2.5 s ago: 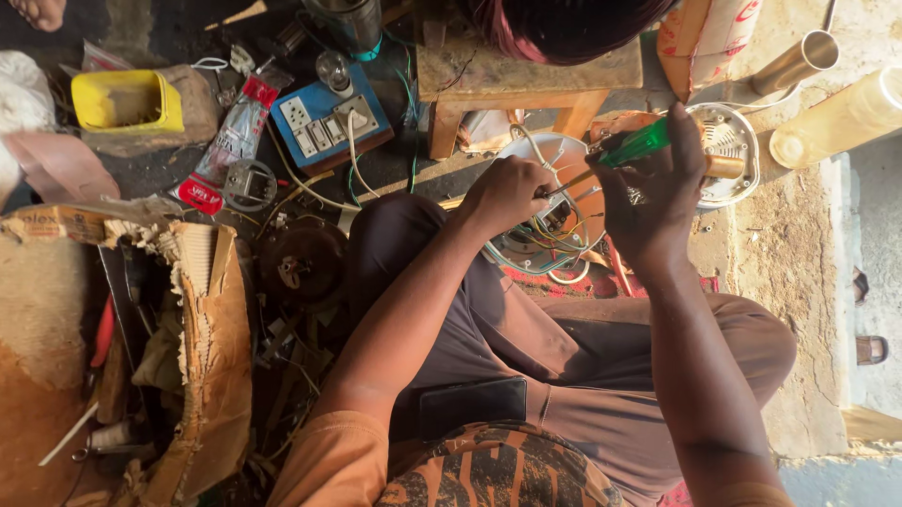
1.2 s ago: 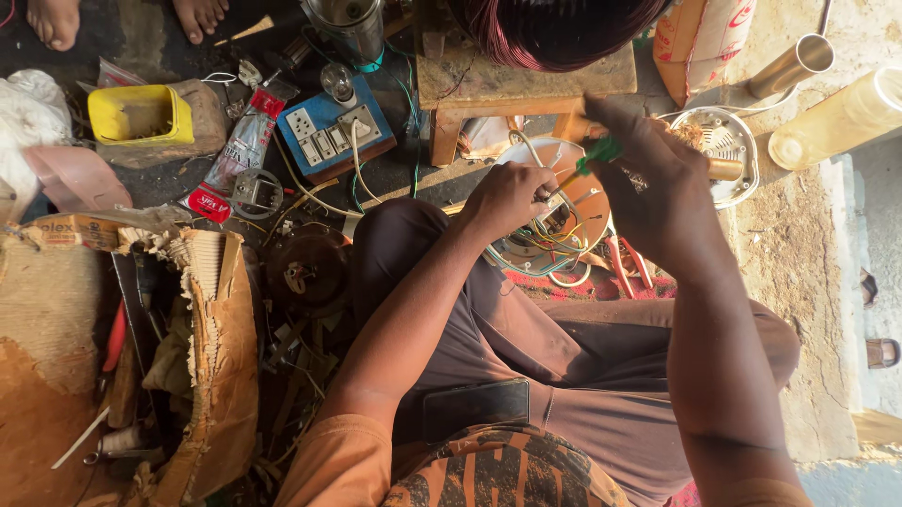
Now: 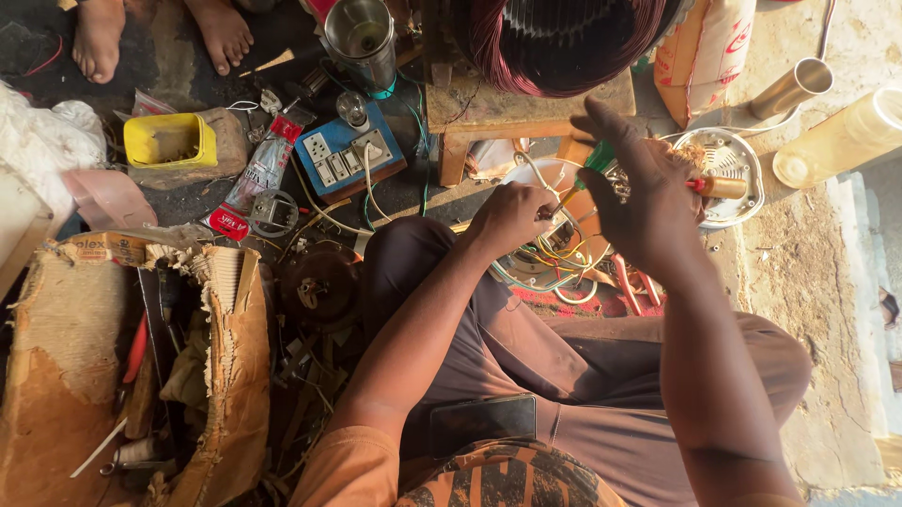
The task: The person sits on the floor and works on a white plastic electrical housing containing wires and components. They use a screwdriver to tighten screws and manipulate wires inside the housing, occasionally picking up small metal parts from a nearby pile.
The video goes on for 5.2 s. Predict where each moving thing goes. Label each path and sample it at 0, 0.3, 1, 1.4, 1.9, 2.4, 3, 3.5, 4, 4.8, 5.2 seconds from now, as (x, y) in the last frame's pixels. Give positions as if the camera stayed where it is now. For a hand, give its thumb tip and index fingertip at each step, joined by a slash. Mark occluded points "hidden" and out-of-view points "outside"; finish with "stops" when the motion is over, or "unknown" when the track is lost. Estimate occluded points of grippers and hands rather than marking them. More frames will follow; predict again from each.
green-handled screwdriver: (593, 166) (594, 174) (577, 188) (578, 179) (581, 167) (578, 179) (572, 194) (574, 182) (580, 175) (573, 174) (567, 167)
left hand: (550, 223)/(549, 214) (550, 220)/(552, 209) (547, 222)/(547, 213) (554, 222)/(551, 213) (556, 218)/(550, 214) (543, 219)/(547, 210) (546, 220)/(551, 207) (544, 229)/(553, 197) (544, 227)/(559, 194) (554, 224)/(547, 211) (557, 217)/(550, 211)
right hand: (579, 177)/(594, 114) (573, 164)/(590, 119) (627, 91)/(608, 151) (591, 150)/(618, 171) (572, 127)/(590, 160) (646, 98)/(612, 146) (636, 107)/(605, 152) (615, 100)/(611, 159) (572, 149)/(597, 172) (614, 88)/(600, 142) (571, 112)/(563, 136)

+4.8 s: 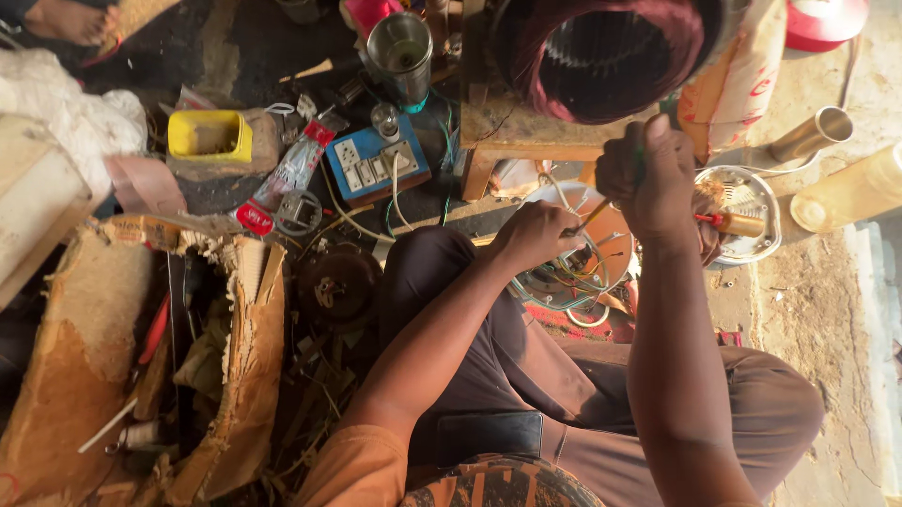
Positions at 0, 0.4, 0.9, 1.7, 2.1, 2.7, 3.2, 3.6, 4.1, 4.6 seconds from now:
green-handled screwdriver: (612, 199) (600, 192) (651, 217) (733, 257) (679, 221) (777, 360) (686, 282) (657, 273) (676, 288) (669, 295)
left hand: (582, 244)/(576, 230) (585, 237)/(578, 230) (585, 239)/(576, 230) (571, 247)/(578, 233) (583, 242)/(576, 235) (584, 250)/(579, 241) (565, 248)/(579, 233) stops
right hand: (663, 117)/(641, 168) (615, 136)/(604, 160) (667, 112)/(631, 172) (658, 140)/(655, 192) (654, 153)/(652, 202) (688, 156)/(657, 204) (697, 163)/(652, 198) (642, 174)/(652, 219) (620, 184)/(639, 214) (623, 156)/(620, 204)

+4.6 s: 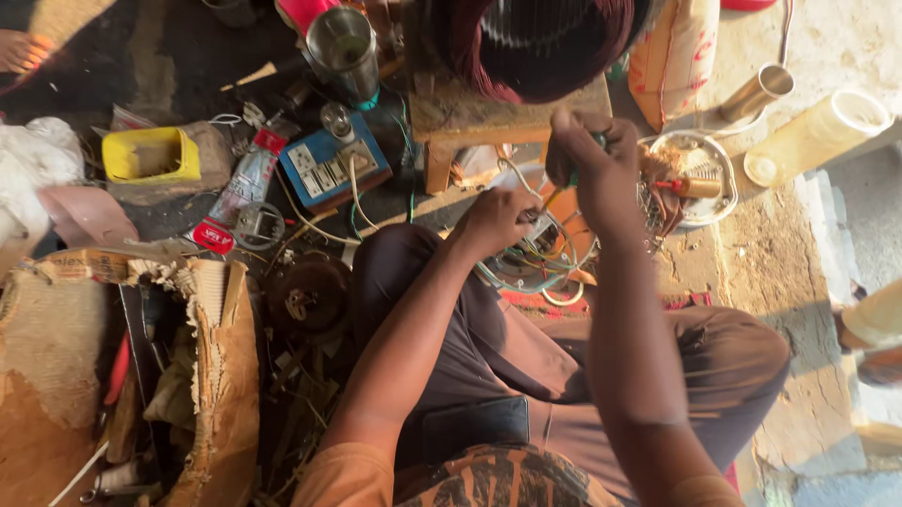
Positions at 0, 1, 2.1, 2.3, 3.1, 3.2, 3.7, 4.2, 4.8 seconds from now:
green-handled screwdriver: (569, 179) (565, 190) (627, 204) (655, 275) (653, 291) stops
red-handled pliers: (615, 246) (615, 246) (615, 246) (596, 276) (605, 244) (603, 257) (616, 238) (619, 224) (671, 205)
white plastic housing with wires: (536, 228) (524, 228) (517, 217) (518, 225) (524, 217) (525, 218) (521, 219) stops
left hand: (529, 222)/(539, 209) (533, 225)/(537, 207) (514, 217)/(527, 195) (518, 219)/(523, 199) (522, 217)/(536, 188) (520, 216)/(532, 191) (525, 222)/(519, 198) (520, 218)/(524, 198) (504, 197)/(518, 173)
right hand: (567, 110)/(571, 160) (596, 112)/(593, 172) (601, 186)/(618, 202) (587, 224)/(596, 228) (587, 252)/(607, 243) (588, 264)/(612, 249) (600, 242)/(606, 240) (598, 238)/(607, 235) (609, 223)/(596, 203)

